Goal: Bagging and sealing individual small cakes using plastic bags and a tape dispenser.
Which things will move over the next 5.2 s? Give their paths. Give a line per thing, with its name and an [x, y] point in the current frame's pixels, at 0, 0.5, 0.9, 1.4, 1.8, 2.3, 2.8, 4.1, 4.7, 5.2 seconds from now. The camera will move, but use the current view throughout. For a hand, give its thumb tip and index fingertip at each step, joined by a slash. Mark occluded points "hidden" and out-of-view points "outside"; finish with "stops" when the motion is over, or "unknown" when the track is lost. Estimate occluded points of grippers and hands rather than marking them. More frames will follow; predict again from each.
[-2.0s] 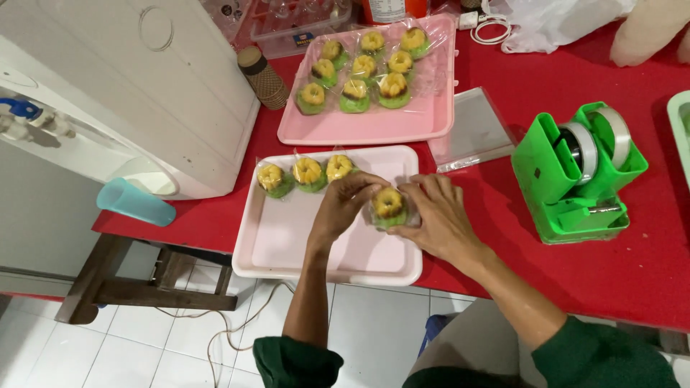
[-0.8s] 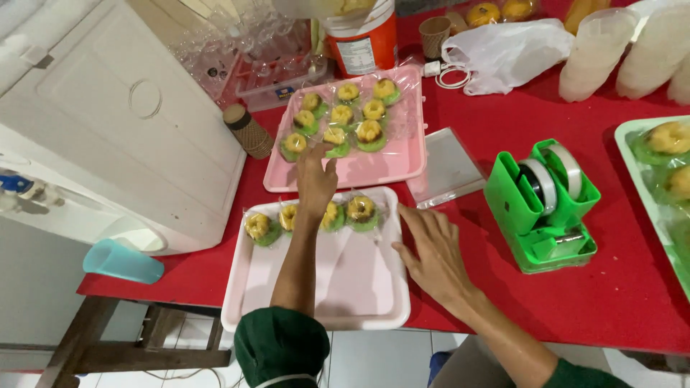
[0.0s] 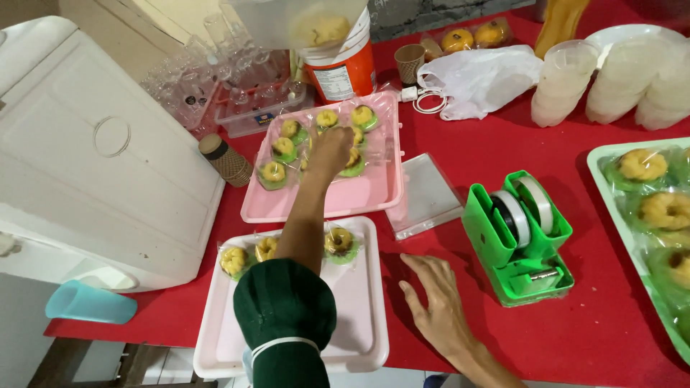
bagged yellow and green cake: [351, 162] [376, 200] [420, 299] [433, 303] [447, 335] outside outside outside outside outside
left hand: [333, 147]/[346, 150] [366, 183]/[365, 183] [423, 275]/[422, 271] [435, 353]/[412, 268] [459, 367]/[438, 316] outside/[475, 328] [492, 364]/[496, 380] [509, 374]/outside [505, 365]/[515, 370] [494, 352]/[502, 362]
right hand: [403, 282]/[403, 257] [428, 253]/[413, 231] [450, 282]/[413, 272] [470, 298]/[430, 286] [523, 333]/[510, 288] [528, 351]/[531, 351] [535, 363]/[542, 365] outside [609, 373]/[569, 385] [605, 365]/[565, 371]

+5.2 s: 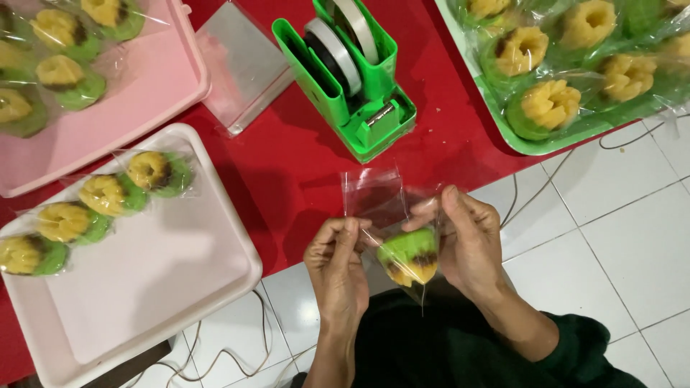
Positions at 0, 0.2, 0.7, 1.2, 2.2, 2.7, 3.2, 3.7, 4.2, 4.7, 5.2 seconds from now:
bagged yellow and green cake: [410, 257] [407, 251] [412, 242] [417, 248] [415, 239] [414, 237] [416, 238] [421, 242] [408, 248] [394, 239] [399, 215]
left hand: [352, 222]/[362, 227] [348, 213]/[360, 214] [358, 213]/[369, 216] [394, 209]/[385, 201] [435, 258]/[412, 223] [432, 254]/[411, 222] [409, 222]/[402, 214] [405, 215]/[391, 238] [396, 215]/[390, 199] [364, 204]/[369, 217] [360, 247]/[352, 189]
right hand: [447, 189]/[416, 210] [447, 176]/[416, 198] [451, 170]/[422, 186] [444, 180]/[425, 196] [459, 203]/[431, 142] [435, 200]/[438, 195] [434, 205]/[436, 198] [431, 197]/[446, 158] [413, 213]/[403, 219] [428, 251]/[404, 188] [415, 248]/[398, 179]

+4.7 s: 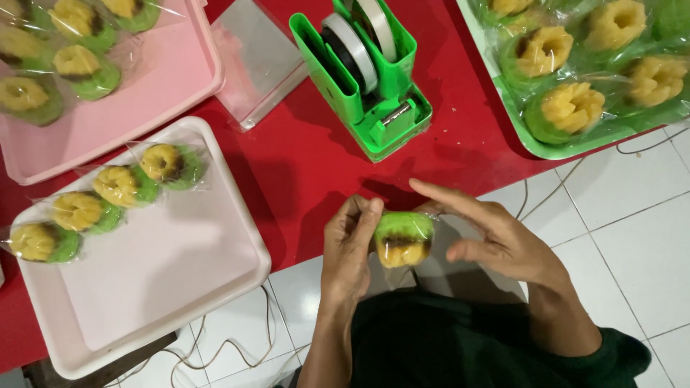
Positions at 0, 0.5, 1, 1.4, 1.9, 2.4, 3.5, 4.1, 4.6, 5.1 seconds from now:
bagged yellow and green cake: [404, 238] [411, 214] [399, 224] [375, 224] [369, 219] [349, 221] [337, 219] [350, 217] [363, 215] [371, 217]
left hand: [375, 202]/[379, 215] [371, 246]/[363, 187] [390, 244]/[419, 234] [390, 248]/[376, 213] [383, 246]/[361, 198] [359, 244]/[337, 197] [343, 241]/[320, 193] [359, 237]/[338, 189] [375, 234]/[357, 189] [388, 240]/[367, 190]
right hand: [439, 252]/[417, 187] [426, 249]/[411, 178] [426, 236]/[396, 198] [432, 216]/[391, 197] [393, 235]/[388, 201] [428, 175]/[420, 147] [413, 151]/[404, 161] [441, 219]/[434, 221] [425, 320]/[444, 321] [410, 230]/[429, 237]

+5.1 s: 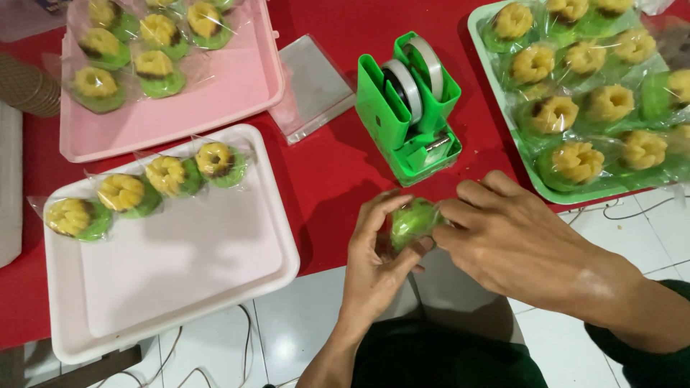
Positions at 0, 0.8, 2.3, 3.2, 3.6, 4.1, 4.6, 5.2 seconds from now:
bagged yellow and green cake: [414, 223] [421, 217] [424, 218] [440, 235] [441, 242] [377, 235] [138, 267] [84, 268]
left hand: [431, 242]/[416, 197] [432, 229]/[415, 191] [441, 230]/[427, 194] [438, 257]/[448, 217] [436, 253]/[456, 243] [393, 262]/[363, 198] [167, 269]/[109, 249] [103, 263]/[61, 269]
right hand: [447, 239]/[464, 247] [448, 269]/[453, 277] [452, 221]/[472, 230] [465, 269]/[455, 205] [478, 276]/[427, 191] [387, 258]/[373, 199] [377, 255]/[360, 207] [374, 245]/[360, 208]

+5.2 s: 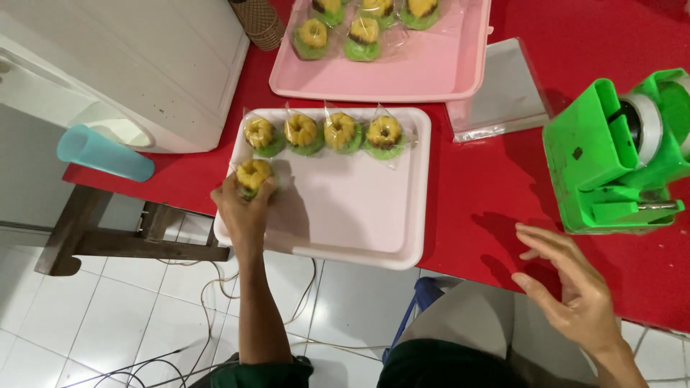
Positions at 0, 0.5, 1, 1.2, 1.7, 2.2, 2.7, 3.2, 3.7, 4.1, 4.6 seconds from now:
bagged yellow and green cake: [363, 38] [363, 38] [363, 38] [363, 38] [367, 41] [389, 37] [574, 241] [599, 276] [605, 289] [588, 301] [596, 301]
left hand: [272, 182]/[242, 172] [275, 178]/[217, 156] [372, 29]/[349, 4] [376, 37]/outside [376, 59]/[365, 33] [409, 52]/[392, 15] [606, 264]/[569, 222] [576, 253]/[572, 216] [588, 244]/[578, 235] [624, 234]/[633, 216] [607, 225]/[582, 191]
right hand: [518, 278]/[522, 235] [527, 280]/[529, 242] [547, 267]/[553, 233] [545, 264]/[545, 236] [543, 262]/[542, 234] [546, 263]/[549, 236] [670, 269]/[616, 204] [672, 261]/[630, 232] [657, 265]/[650, 257] [637, 263]/[628, 258] [645, 264]/[630, 255]

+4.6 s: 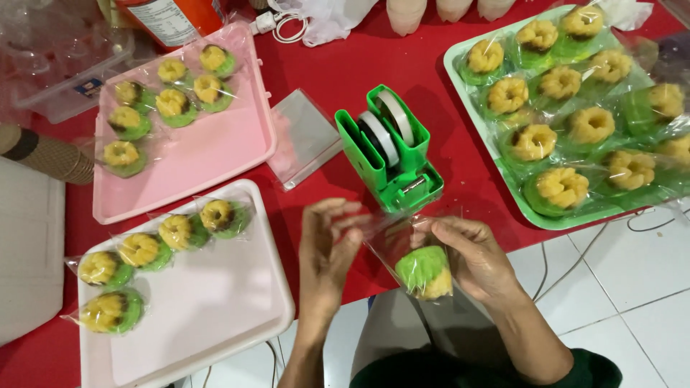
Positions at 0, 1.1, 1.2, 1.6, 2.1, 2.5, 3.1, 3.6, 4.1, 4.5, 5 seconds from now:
bagged yellow and green cake: [425, 273] [427, 272] [428, 272] [427, 271] [432, 272] [436, 272] [440, 283] [450, 280] [432, 267] [423, 265] [419, 261]
left hand: [361, 231]/[350, 206] [376, 255]/[377, 248] [390, 262]/[383, 258] [387, 262]/[384, 249] [385, 251]/[388, 248] [387, 245]/[392, 249] [416, 236]/[417, 230] [425, 250]/[437, 252] [444, 280]/[426, 249] [434, 279]/[416, 247] [412, 256]/[404, 245]
right hand: [435, 228]/[424, 226] [441, 224]/[428, 228] [440, 225]/[429, 232] [445, 223]/[431, 236] [452, 223]/[442, 227] [454, 213]/[444, 236] [459, 232]/[445, 255] [469, 232]/[446, 241] [457, 262]/[460, 187] [444, 252]/[445, 244] [435, 246]/[437, 230]

